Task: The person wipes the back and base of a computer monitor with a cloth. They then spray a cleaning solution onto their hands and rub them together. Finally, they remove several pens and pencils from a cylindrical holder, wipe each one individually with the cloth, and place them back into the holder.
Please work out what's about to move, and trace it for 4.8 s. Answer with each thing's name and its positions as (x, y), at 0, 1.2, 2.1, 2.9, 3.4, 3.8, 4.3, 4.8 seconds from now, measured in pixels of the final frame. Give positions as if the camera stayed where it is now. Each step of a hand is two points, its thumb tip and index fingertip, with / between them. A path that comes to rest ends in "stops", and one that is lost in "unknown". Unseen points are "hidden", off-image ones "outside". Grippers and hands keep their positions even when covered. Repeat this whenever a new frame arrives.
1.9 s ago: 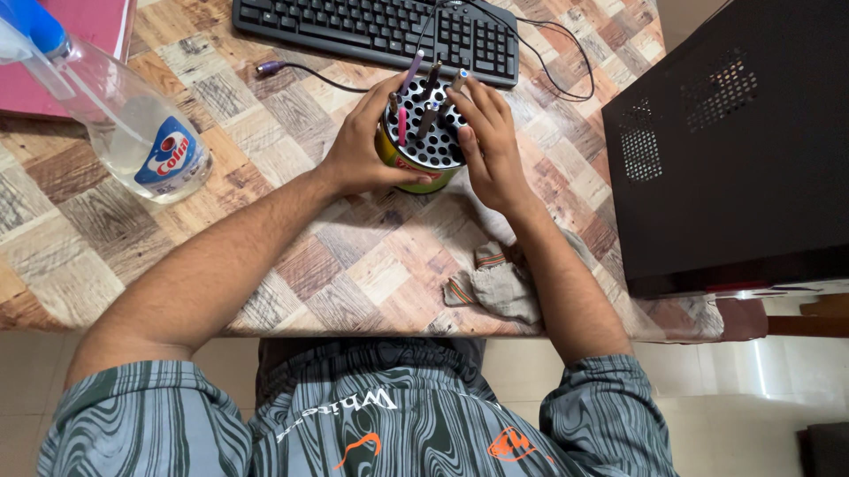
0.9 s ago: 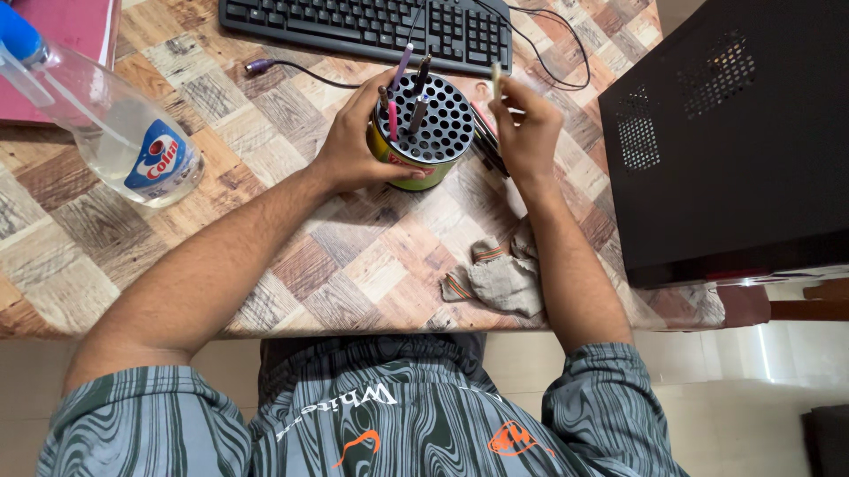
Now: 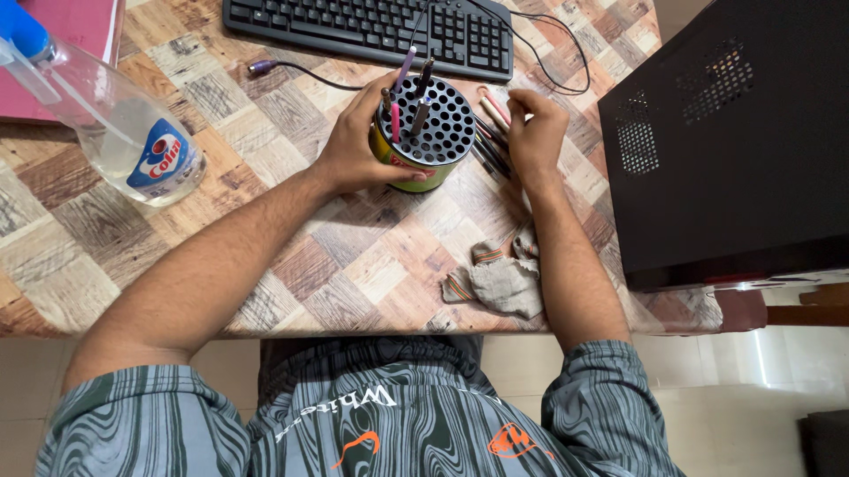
cream pen: (494, 114) (513, 142) stops
dark grey pen: (421, 117) (448, 118) (485, 131) (480, 154) (488, 161) (497, 170) (497, 170) hidden
pink pen: (395, 122) (395, 122) (395, 122) (395, 122) (395, 122) (406, 139) (421, 134) (483, 141)
right hand: (510, 99)/(511, 89) (447, 149)/(458, 117) (489, 126)/(490, 114) (485, 138)/(481, 133) (501, 118)/(504, 110) (394, 187)/(387, 154) (429, 163)/(413, 140) (491, 144)/(507, 125)

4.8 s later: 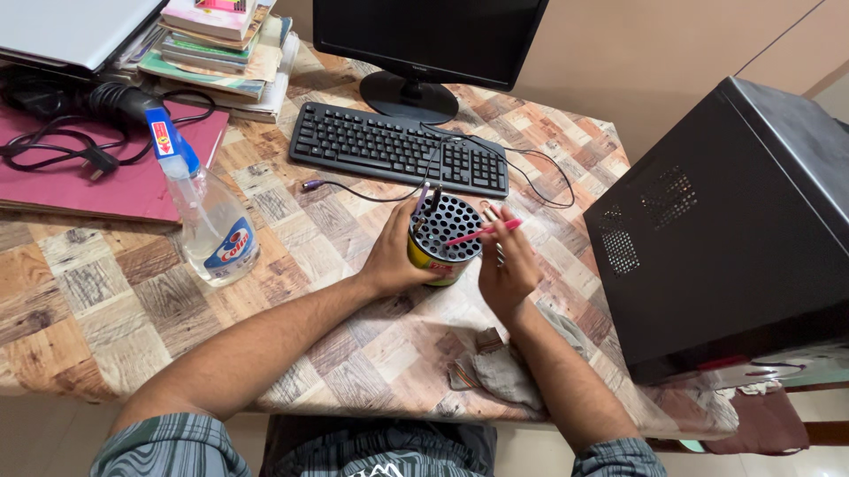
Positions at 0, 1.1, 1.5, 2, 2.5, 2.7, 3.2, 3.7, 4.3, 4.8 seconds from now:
yellow cylindrical pen holder: (444, 238) (440, 234) (439, 236) (435, 231) (440, 222) (441, 221) (438, 231) stops
pink pen: (483, 232) (486, 233) (486, 235) (504, 252) stops
brown and gold pencil: hidden hidden hidden hidden (416, 226) (419, 220) (467, 227) (514, 194) (488, 229) (487, 237)
left hand: (449, 275)/(420, 195) (445, 269)/(417, 192) (444, 270)/(417, 193) (444, 265)/(413, 190) (433, 261)/(414, 187) (436, 263)/(416, 187) (445, 266)/(413, 188) (446, 269)/(416, 190) (448, 270)/(415, 190) (436, 259)/(414, 190)
right hand: (488, 232)/(498, 217) (488, 235)/(484, 231) (489, 238)/(486, 234) (437, 246)/(440, 225) (421, 259)/(409, 232) (422, 259)/(412, 226) (453, 243)/(465, 226) (513, 202)/(519, 183) (500, 243)/(495, 238) (503, 240)/(498, 238)

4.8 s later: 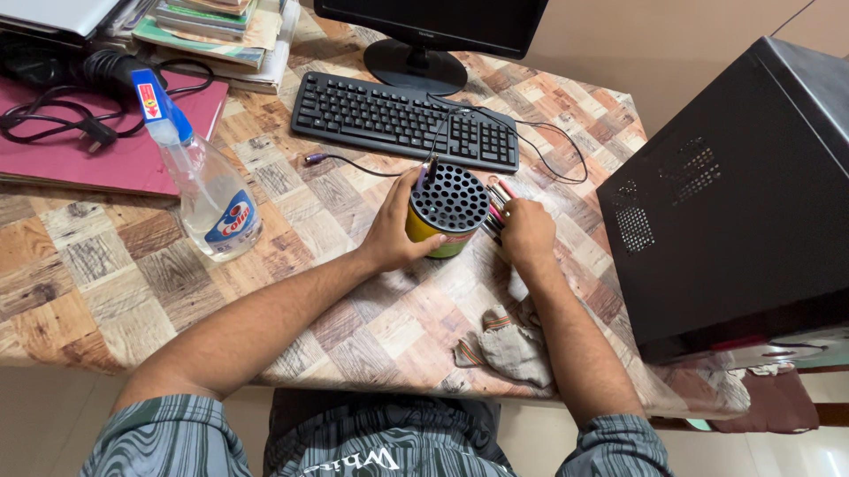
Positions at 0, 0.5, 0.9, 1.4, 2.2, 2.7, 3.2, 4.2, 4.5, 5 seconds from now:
yellow cylindrical pen holder: (447, 211) (449, 211) (450, 202) (453, 198) (448, 211) (438, 206) (441, 209) (449, 200) (449, 212) (430, 193)
brown and gold pencil: (496, 219) (505, 222) (516, 226) (516, 226) hidden hidden hidden hidden hidden hidden
light purple pen: (422, 176) (422, 176) (422, 176) (426, 191) (494, 197) (489, 201) (488, 210) (499, 228) stops
black pen: (432, 170) (432, 170) (432, 170) (432, 170) (432, 170) (432, 170) (432, 170) (437, 193) (506, 191) (496, 193)
left hand: (443, 239)/(421, 168) (454, 242)/(423, 175) (448, 239)/(418, 176) (439, 227)/(419, 180) (459, 246)/(420, 178) (455, 238)/(409, 168) (452, 233)/(411, 164) (439, 238)/(432, 179) (460, 250)/(436, 189) (446, 230)/(422, 180)
right hand: (512, 221)/(507, 220) (478, 202)/(484, 187) (426, 234)/(421, 198) (421, 236)/(419, 199) (486, 205)/(494, 201) (495, 201)/(492, 189) (500, 217)/(494, 209) (431, 230)/(431, 196) (481, 208)/(499, 191) (497, 198)/(499, 180)

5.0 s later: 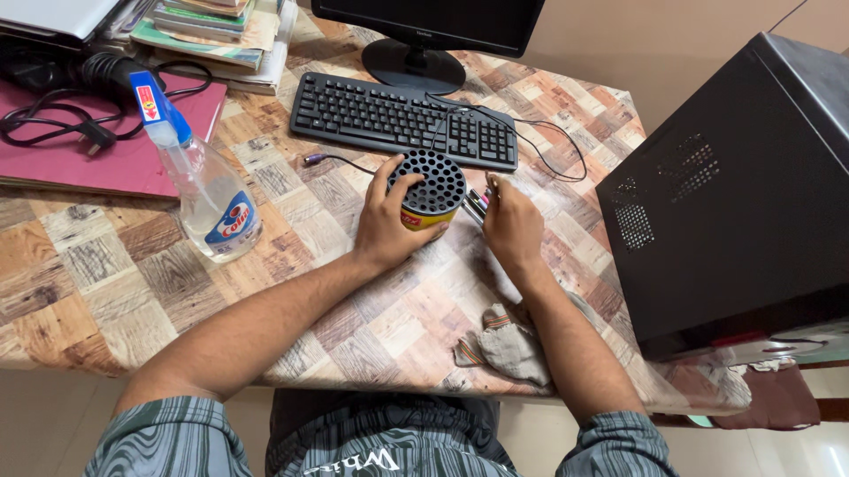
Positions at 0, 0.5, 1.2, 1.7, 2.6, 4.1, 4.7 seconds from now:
yellow cylindrical pen holder: (427, 191) (425, 191) (422, 193) (420, 192) (409, 201) stops
grey cloth: (509, 344) (509, 344) (509, 344) (509, 344) (529, 289) (533, 224) (507, 241)
black pen: (492, 189) (494, 194) (495, 197) (502, 203) (499, 217) stops
left hand: (443, 228)/(418, 178) (442, 227)/(417, 177) (439, 223)/(415, 180) (438, 224)/(412, 182) (462, 246)/(457, 236) (497, 214)/(497, 204) (495, 214)/(496, 201)
right hand: (494, 194)/(496, 177) (491, 216)/(487, 207) (489, 215)/(491, 213) (498, 216)/(504, 209) (526, 262)/(528, 254) (537, 196)/(542, 180) (515, 207)/(508, 196)

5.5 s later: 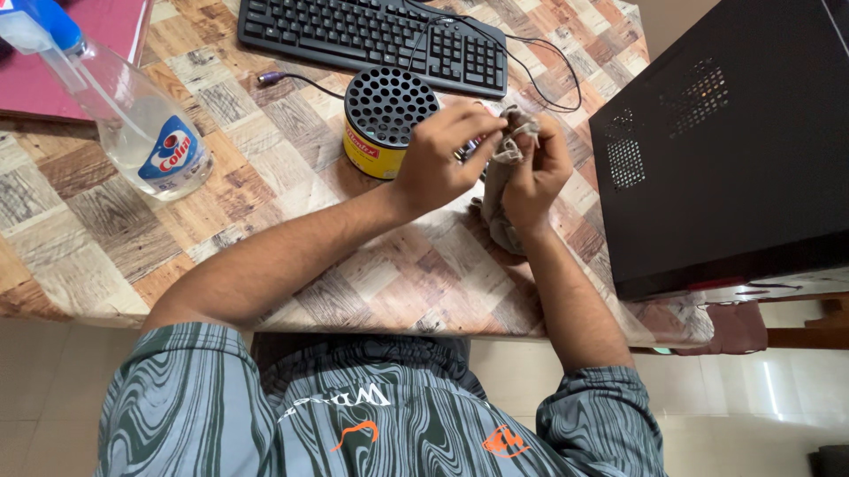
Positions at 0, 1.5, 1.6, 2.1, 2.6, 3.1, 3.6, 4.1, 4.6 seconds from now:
grey cloth: (505, 170) (477, 203) (477, 203) (480, 183) (476, 196) (510, 214) stops
dark grey pen: (488, 136) (482, 127) (483, 127) (486, 124) (488, 127) (444, 64) (409, 57) (416, 69) hidden
left hand: (494, 138)/(501, 124) (487, 125)/(484, 117) (485, 118)/(485, 109) (490, 110)/(494, 102) (493, 117)/(494, 112) (445, 24)/(441, 17) (412, 27)/(407, 25) (420, 51)/(423, 37) (457, 81)/(452, 81)
right hand: (521, 133)/(517, 124) (472, 147)/(478, 139) (471, 146)/(476, 139) (483, 141)/(486, 135) (482, 142)/(484, 139) (419, 204)/(421, 199) (415, 211)/(419, 202) stops

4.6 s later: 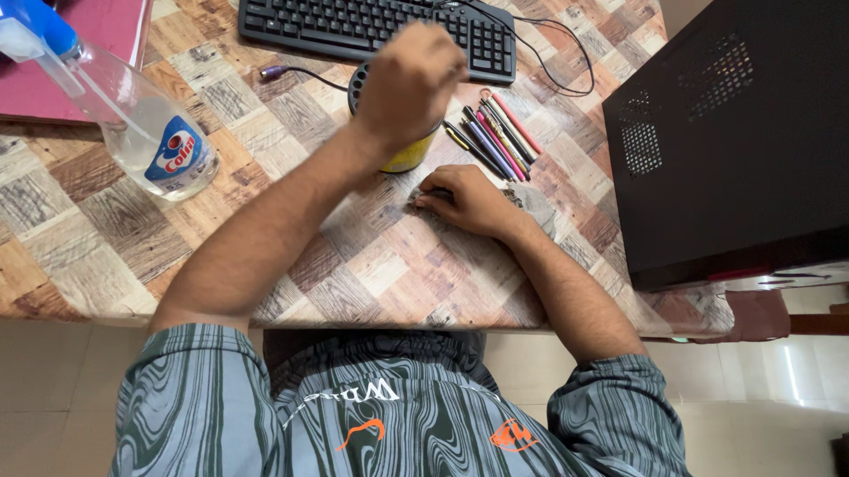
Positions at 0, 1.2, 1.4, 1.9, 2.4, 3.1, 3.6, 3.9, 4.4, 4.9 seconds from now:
grey cloth: (523, 205) (542, 155) (548, 143) (509, 160) (500, 167) (509, 170) (500, 170) (496, 173) (493, 175) (486, 174)
black pen with yellow clip: (471, 148) (474, 117) (492, 114) (508, 116) (510, 110) (529, 115) (517, 125) (512, 126) (515, 129) (503, 130)
left hand: (460, 65)/(454, 66) (481, 144)/(483, 144) (493, 120)/(494, 105) (502, 129)/(509, 112) (491, 138)/(503, 117) (500, 138)/(517, 115) (508, 128)/(519, 116) (515, 130)/(520, 116) (511, 112)/(520, 106) (506, 113)/(504, 111)
right hand: (419, 205)/(423, 195) (627, 108)/(604, 124) (628, 115)/(609, 116) (537, 142)/(526, 118) (516, 128)/(516, 114) (529, 130)/(524, 120) (512, 141)/(501, 130) (509, 143)/(492, 136) (501, 134)/(499, 137) (496, 129)/(495, 130)

